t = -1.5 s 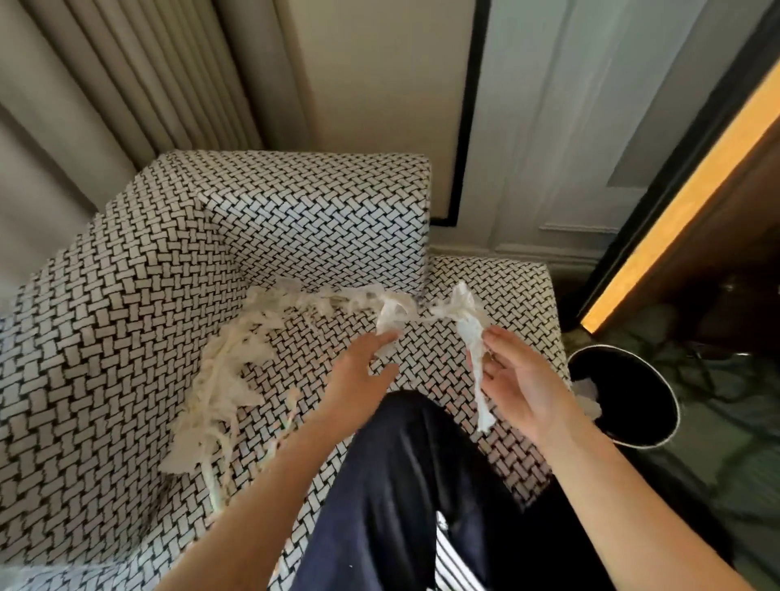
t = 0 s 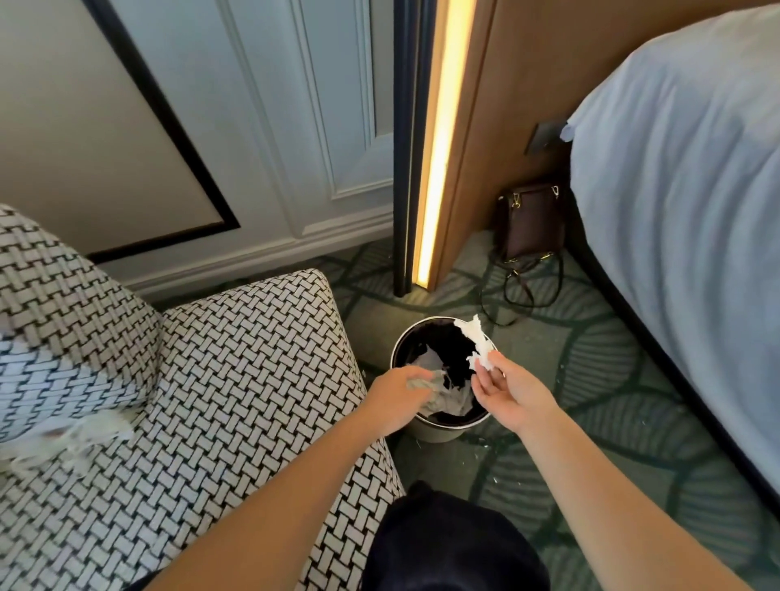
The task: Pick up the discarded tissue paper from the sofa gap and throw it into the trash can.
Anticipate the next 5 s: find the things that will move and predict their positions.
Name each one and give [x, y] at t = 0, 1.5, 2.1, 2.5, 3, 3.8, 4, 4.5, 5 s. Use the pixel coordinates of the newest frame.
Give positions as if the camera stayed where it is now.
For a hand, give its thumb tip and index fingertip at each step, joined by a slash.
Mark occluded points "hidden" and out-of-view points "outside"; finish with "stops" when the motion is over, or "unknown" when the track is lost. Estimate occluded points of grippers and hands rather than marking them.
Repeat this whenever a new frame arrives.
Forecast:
left hand: [429, 389]/[437, 376] outside outside outside outside outside outside outside outside
right hand: [481, 356]/[478, 353] outside outside outside outside outside outside outside outside

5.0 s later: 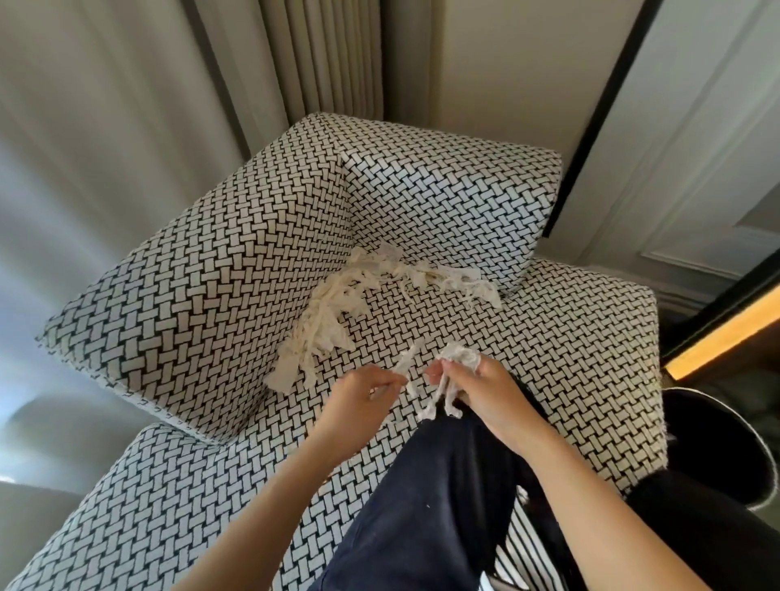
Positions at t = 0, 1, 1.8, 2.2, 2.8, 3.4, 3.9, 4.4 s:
torn white tissue strip: [455, 366] outside outside hidden hidden hidden hidden hidden
thin white tissue strip: [403, 364] [768, 403] hidden hidden hidden hidden hidden hidden
ragged white tissue piece: [282, 377] [282, 377] [282, 377] [282, 377] [282, 377] [282, 377] [285, 371] [301, 374]
left hand: [398, 376]/[409, 373] [753, 419]/[734, 413] [739, 403]/[742, 406] [716, 375]/[723, 380] [470, 343]/[485, 338] [310, 390]/[322, 383] [298, 396]/[298, 370] [309, 385]/[309, 366]
right hand: [442, 361]/[426, 372] outside outside outside [640, 320]/[610, 317] [385, 376]/[396, 354] [383, 402]/[390, 382] [385, 380]/[381, 374]

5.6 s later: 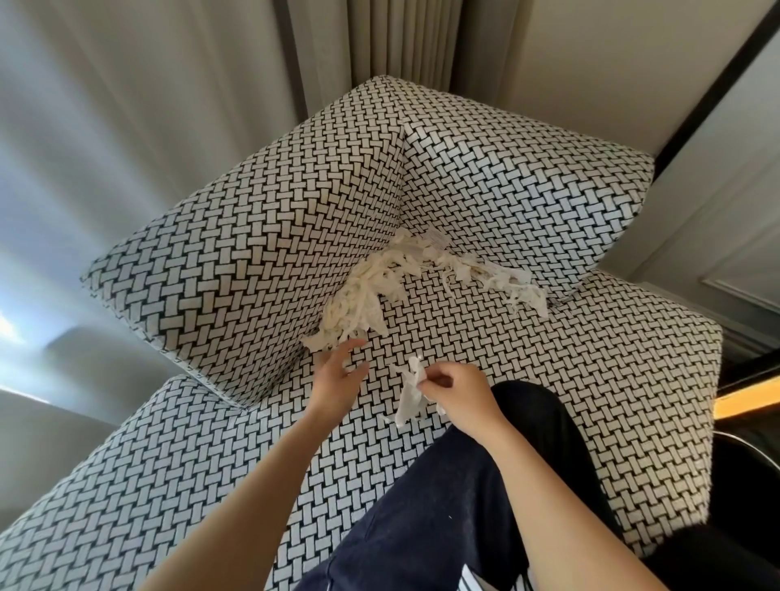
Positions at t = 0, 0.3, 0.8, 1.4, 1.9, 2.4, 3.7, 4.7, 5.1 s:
ragged white tissue piece: [411, 392] [420, 373] [423, 367] [430, 366] [456, 364] [631, 395] outside hidden hidden
thin white tissue shreds: [344, 348] [347, 344] [375, 368] [384, 374] [377, 368] [549, 334] hidden hidden hidden
left hand: [366, 360]/[368, 338] [360, 372]/[349, 350] [397, 417]/[398, 396] [384, 403]/[391, 390] [377, 376]/[378, 380] [539, 343]/[532, 352] outside [531, 332]/[546, 332] [356, 350]/[354, 340]
right hand: [415, 381]/[413, 377] [430, 363]/[423, 363] [434, 358]/[427, 359] [438, 358]/[435, 352] [467, 357]/[464, 349] [653, 398]/[650, 389] outside [635, 350]/[621, 330] [435, 339]/[426, 329]

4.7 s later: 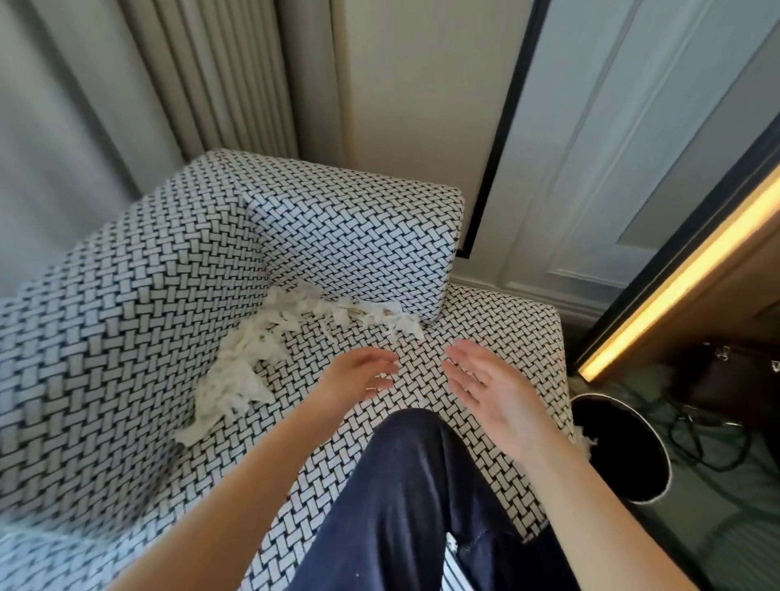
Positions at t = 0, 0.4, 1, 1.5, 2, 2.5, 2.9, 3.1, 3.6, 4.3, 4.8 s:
crumpled white tissue clump: [210, 412] [210, 412] [216, 396] [253, 388] [275, 410] [288, 422] [274, 426] [277, 434] [294, 424] [300, 432] [301, 434]
torn white tissue piece: hidden hidden hidden hidden [229, 424] [261, 446] [233, 451] [222, 443] [243, 442] [248, 437] [257, 425]
left hand: [385, 364]/[398, 360] [230, 431]/[228, 420] [238, 399]/[224, 397] [254, 390]/[251, 386] [238, 417]/[228, 405] [279, 449]/[283, 439] [232, 465]/[235, 445] [226, 464]/[228, 441] [288, 469]/[285, 440] [274, 462]/[271, 436] [239, 427]/[247, 428]
right hand: [464, 357]/[453, 342] [300, 397]/[291, 390] [318, 402]/[304, 397] [319, 401]/[306, 397] [315, 402]/[304, 396] [292, 439]/[285, 418] [292, 440]/[280, 432] [298, 425]/[291, 419] [309, 422]/[309, 399] [311, 426]/[312, 398] [300, 432]/[304, 403]

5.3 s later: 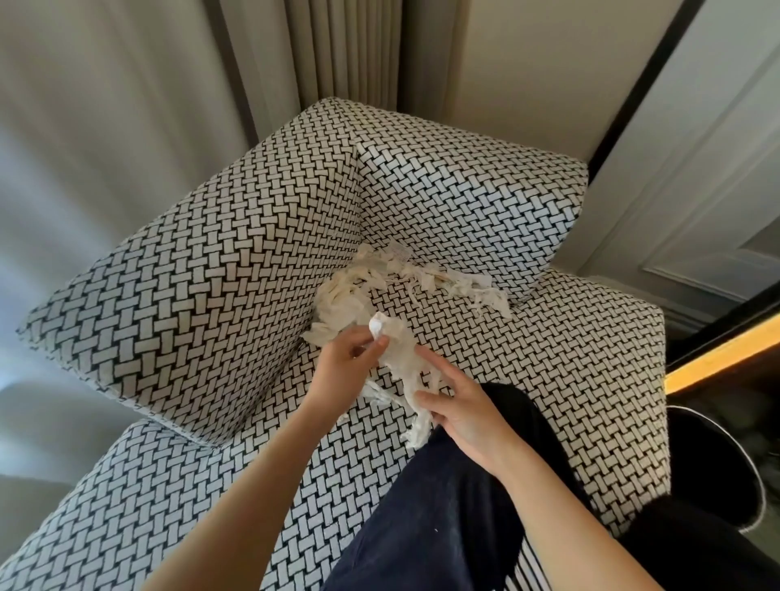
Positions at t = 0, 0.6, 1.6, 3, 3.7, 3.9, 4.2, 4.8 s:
crumpled white tissue clump: [419, 392] [585, 366] [772, 468] hidden hidden hidden hidden hidden
torn white tissue piece: [390, 338] [516, 308] [774, 442] hidden hidden hidden hidden hidden
bunch of white tissue shreds: [379, 394] [379, 394] [379, 394] [379, 394] [379, 394] [356, 376] [362, 376] [384, 370]
left hand: [385, 338]/[385, 358] [510, 330]/[515, 306] outside [485, 343]/[502, 337] [333, 400]/[342, 378] [335, 401]/[340, 383] [348, 406]/[348, 390] [373, 385]/[380, 384]
right hand: [407, 398]/[409, 347] [595, 389]/[592, 343] outside [645, 379]/[632, 364] [378, 394]/[371, 368] [379, 425]/[367, 391] [365, 425]/[377, 386] [388, 386]/[385, 365]

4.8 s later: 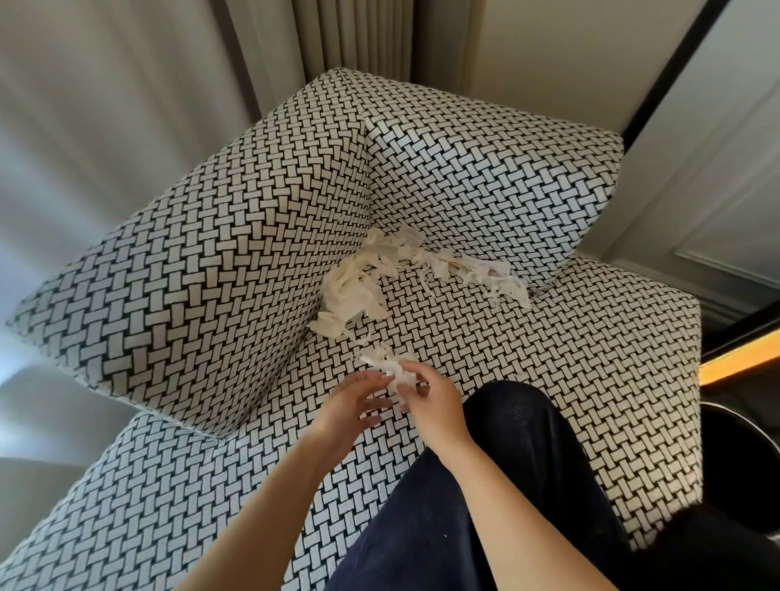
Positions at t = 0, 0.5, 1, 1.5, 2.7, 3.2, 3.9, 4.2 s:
bunch of white tissue shreds: [391, 367] [405, 351] [407, 349] [406, 351] [406, 351] [408, 356] [537, 358] [708, 367]
small white tissue scrap: [328, 327] [328, 327] [328, 327] [330, 327] [393, 388] [419, 375] [462, 352] [609, 357]
left hand: [380, 380]/[388, 378] [384, 381]/[377, 347] [374, 365]/[367, 338] [349, 352]/[350, 335] [406, 408]/[388, 366] [373, 405]/[399, 376] [464, 348]/[465, 345] [623, 351]/[618, 346]
right hand: [397, 381]/[394, 359] [410, 367]/[410, 346] [411, 366]/[413, 345] [410, 368]/[412, 345] [410, 368]/[410, 345] [412, 374]/[412, 351] [553, 376]/[554, 352] [729, 381]/[732, 363]

